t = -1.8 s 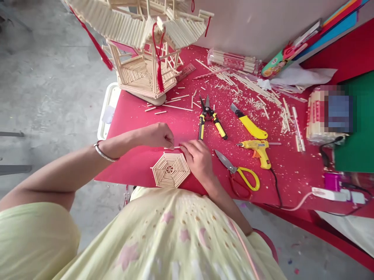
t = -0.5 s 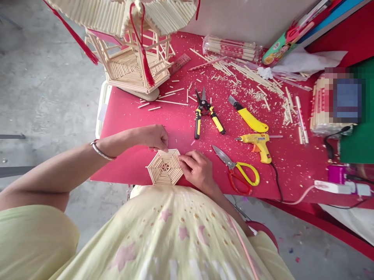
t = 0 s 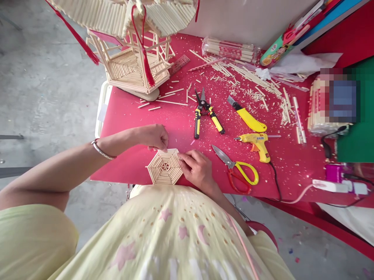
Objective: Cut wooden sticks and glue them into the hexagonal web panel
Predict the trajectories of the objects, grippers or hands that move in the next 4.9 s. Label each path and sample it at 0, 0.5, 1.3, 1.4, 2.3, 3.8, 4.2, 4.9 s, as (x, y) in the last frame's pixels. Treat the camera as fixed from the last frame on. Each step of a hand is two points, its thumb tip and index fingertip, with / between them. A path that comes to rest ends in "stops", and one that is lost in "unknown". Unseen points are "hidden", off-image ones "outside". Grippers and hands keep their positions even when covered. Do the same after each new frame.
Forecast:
red and yellow handled scissors: (233, 166) (233, 166) (233, 166) (233, 166) (233, 166) (235, 165) (205, 157) (192, 144)
short wooden stick: (172, 149) (171, 150) (171, 150) (171, 150) (163, 152) (157, 120) (170, 125) (173, 127)
left hand: (164, 151)/(162, 151) (164, 151)/(162, 151) (165, 150)/(162, 151) (165, 150)/(162, 152) (162, 154)/(157, 152) (158, 123)/(152, 126) (171, 126)/(171, 124) (179, 128)/(169, 135)
right hand: (181, 161)/(178, 155) (180, 158)/(175, 149) (179, 159)/(175, 149) (179, 159)/(175, 149) (177, 159)/(176, 150) (239, 177)/(243, 158) (197, 167)/(206, 151) (191, 155)/(194, 137)

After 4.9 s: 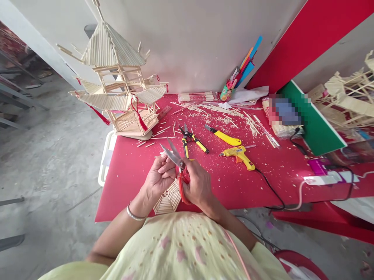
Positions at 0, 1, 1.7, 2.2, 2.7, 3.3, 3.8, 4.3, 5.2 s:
red and yellow handled scissors: (181, 166) (182, 169) (180, 170) (180, 172) (181, 171) (183, 172) (185, 175) (220, 183) (215, 182)
short wooden stick: (163, 155) (167, 159) (168, 161) (168, 161) (166, 163) (167, 163) (168, 163) (172, 167) (166, 174)
left hand: (168, 155)/(161, 162) (171, 163)/(172, 159) (171, 162)/(172, 160) (171, 163)/(171, 162) (169, 164)/(172, 163) (169, 166)/(172, 164) (171, 167)/(172, 165) (169, 165)/(169, 165) (160, 174)/(161, 178)
right hand: (182, 175)/(181, 160) (184, 178)/(181, 165) (183, 181)/(178, 167) (183, 179)/(178, 168) (184, 180)/(179, 166) (185, 181)/(180, 167) (186, 181)/(181, 170) (227, 189)/(218, 178) (173, 176)/(170, 170)

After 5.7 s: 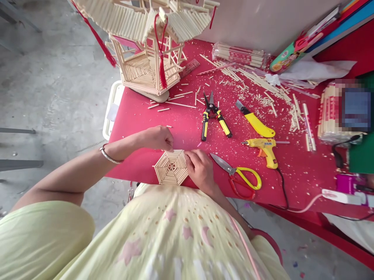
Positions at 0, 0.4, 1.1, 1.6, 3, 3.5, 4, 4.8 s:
yellow hot glue gun: (265, 146) (265, 146) (266, 148) (249, 149) (193, 143) (194, 143) (195, 143) (200, 145)
short wooden stick: (178, 151) (178, 150) (183, 152) (177, 143) (174, 140) (175, 140) (175, 141) (177, 142)
right hand: (188, 158)/(184, 153) (188, 158)/(183, 150) (271, 165)/(281, 155) (242, 166)/(249, 156) (195, 150)/(199, 146) (197, 151)/(200, 146) (198, 151)/(201, 148) (203, 153)/(207, 150)

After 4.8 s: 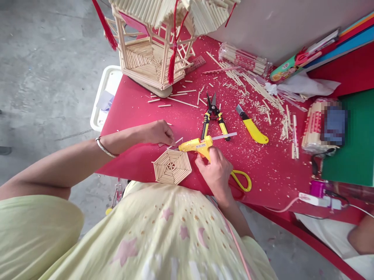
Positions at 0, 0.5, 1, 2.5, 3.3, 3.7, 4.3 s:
yellow hot glue gun: (200, 146) (209, 149) (209, 150) (254, 156) stops
short wooden stick: (176, 142) (179, 147) (179, 148) stops
right hand: (202, 155)/(206, 152) (211, 158)/(215, 156) (212, 158)/(215, 155) (248, 161)/(261, 159) (187, 161)/(186, 157) stops

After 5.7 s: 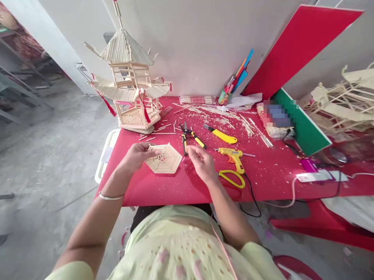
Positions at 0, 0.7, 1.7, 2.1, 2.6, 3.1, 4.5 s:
hexagonal wooden web panel: (163, 158) (156, 164) (159, 166) stops
left hand: (160, 155)/(159, 150) (158, 155)/(159, 155) (162, 157)/(162, 157) stops
right hand: (187, 151)/(184, 150) (171, 161)/(171, 161) stops

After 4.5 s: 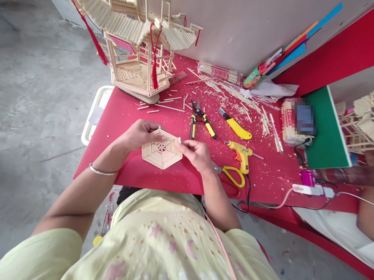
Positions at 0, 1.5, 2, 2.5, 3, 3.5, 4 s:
hexagonal wooden web panel: (162, 149) (168, 155) stops
long wooden stick: (170, 108) hidden (179, 129) (175, 134) stops
right hand: (177, 146)/(176, 148) (209, 172)/(208, 165) (199, 160)/(196, 154) (189, 149)/(188, 145) (187, 149)/(185, 145) stops

